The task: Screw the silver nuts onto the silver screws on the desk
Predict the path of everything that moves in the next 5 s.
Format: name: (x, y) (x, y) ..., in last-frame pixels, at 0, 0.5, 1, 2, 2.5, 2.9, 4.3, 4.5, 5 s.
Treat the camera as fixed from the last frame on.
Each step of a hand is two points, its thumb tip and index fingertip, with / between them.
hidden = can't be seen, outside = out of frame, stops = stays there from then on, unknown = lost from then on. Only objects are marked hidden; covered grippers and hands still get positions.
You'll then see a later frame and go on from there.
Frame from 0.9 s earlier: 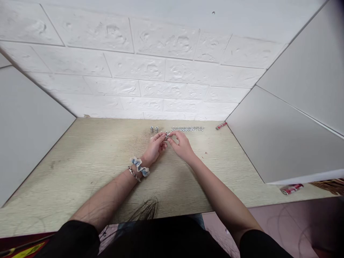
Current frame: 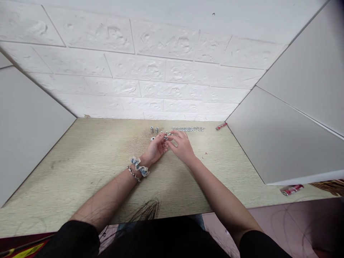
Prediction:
silver nut: (168, 135) (169, 135) (170, 135) (171, 134) hidden hidden (169, 140) (169, 143) hidden
left hand: (165, 135)/(167, 135) (176, 146)/(176, 136) (165, 135)/(164, 127) (167, 137)/(169, 132) (171, 140)/(173, 140) (170, 140)/(175, 139) (165, 138)/(170, 136) (168, 139)/(171, 137) (159, 133)/(169, 135)
right hand: (168, 141)/(165, 138) (168, 146)/(167, 132) (175, 135)/(172, 133) (173, 136)/(172, 131) (167, 143)/(165, 136) (168, 141)/(169, 132) (169, 139)/(169, 140) (171, 140)/(167, 139) (166, 145)/(163, 140)

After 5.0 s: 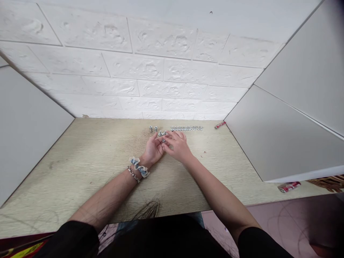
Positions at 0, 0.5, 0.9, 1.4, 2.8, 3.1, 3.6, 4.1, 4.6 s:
left hand: (158, 133)/(168, 134) (161, 134)/(171, 135) (166, 140)/(168, 131) (169, 146)/(171, 130) (169, 143)/(173, 142) (169, 141)/(171, 143) (169, 139)/(168, 144) (169, 143)/(170, 146) (169, 142)/(171, 145)
right hand: (164, 145)/(162, 139) (163, 141)/(169, 144) (169, 133)/(165, 148) (167, 136)/(163, 141) (164, 143)/(167, 133) (166, 140)/(169, 132) (169, 139)/(166, 138) (166, 140)/(169, 142) (169, 140)/(163, 139)

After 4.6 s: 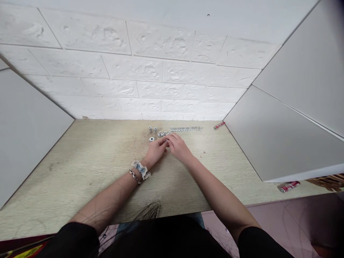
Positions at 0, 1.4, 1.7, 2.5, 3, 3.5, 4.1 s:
silver washer: hidden hidden hidden (151, 138) (171, 138) (170, 141) (171, 142)
left hand: (169, 142)/(170, 146) (175, 149)/(173, 155) (173, 150)/(172, 156) (174, 152)/(171, 157) (174, 146)/(174, 151) stops
right hand: (169, 141)/(162, 140) (153, 140)/(152, 138) (153, 143)/(153, 140) (152, 142)/(152, 140) (171, 141)/(168, 136) (169, 145)/(167, 140) (168, 145)/(167, 141)

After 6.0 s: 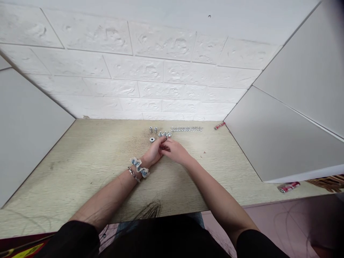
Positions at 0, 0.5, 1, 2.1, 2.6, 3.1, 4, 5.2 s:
left hand: (166, 137)/(171, 138) (164, 136)/(169, 137) (172, 141)/(174, 141) (170, 145)/(173, 149) (170, 144)/(171, 148) (172, 139)/(170, 143) (169, 138)/(168, 140) (168, 137)/(170, 134)
right hand: (162, 151)/(160, 150) (164, 146)/(163, 144) (170, 140)/(167, 137) (168, 140)/(171, 140) (165, 140)/(164, 133) (169, 138)/(165, 136) (166, 140)/(163, 135) (166, 142)/(163, 135)

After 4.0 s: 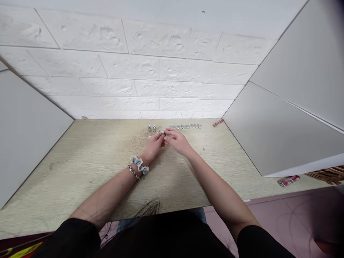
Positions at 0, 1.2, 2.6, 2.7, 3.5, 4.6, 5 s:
silver washer: (163, 133) hidden (166, 139) (167, 139) (166, 139) (165, 137) (164, 136)
left hand: (168, 136)/(167, 138) (166, 135)/(168, 131) (166, 135)/(168, 131) (166, 135)/(168, 131) (166, 134)/(168, 132) (166, 135)/(168, 132) (163, 132)/(165, 131)
right hand: (164, 138)/(162, 133) (165, 139)/(161, 133) (169, 138)/(164, 137) (171, 137)/(167, 137) (169, 136)/(163, 134) (164, 140)/(161, 135) (174, 137)/(167, 139)

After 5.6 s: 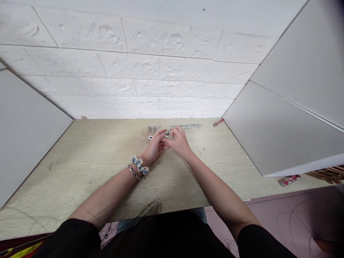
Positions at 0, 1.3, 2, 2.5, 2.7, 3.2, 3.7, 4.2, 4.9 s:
left hand: (165, 134)/(167, 131) (168, 135)/(171, 132) (173, 142)/(176, 142) (174, 143)/(176, 144) (174, 143)/(176, 143) (168, 137)/(165, 132) (172, 145)/(171, 149) (174, 153)/(178, 145) (173, 149)/(176, 140)
right hand: (164, 139)/(169, 138) (168, 136)/(166, 136) (173, 132)/(171, 134) (174, 123)/(172, 123) (172, 123)/(170, 126) (169, 120)/(169, 124) (157, 131)/(158, 133) (150, 141)/(152, 139) (152, 134)/(152, 133)

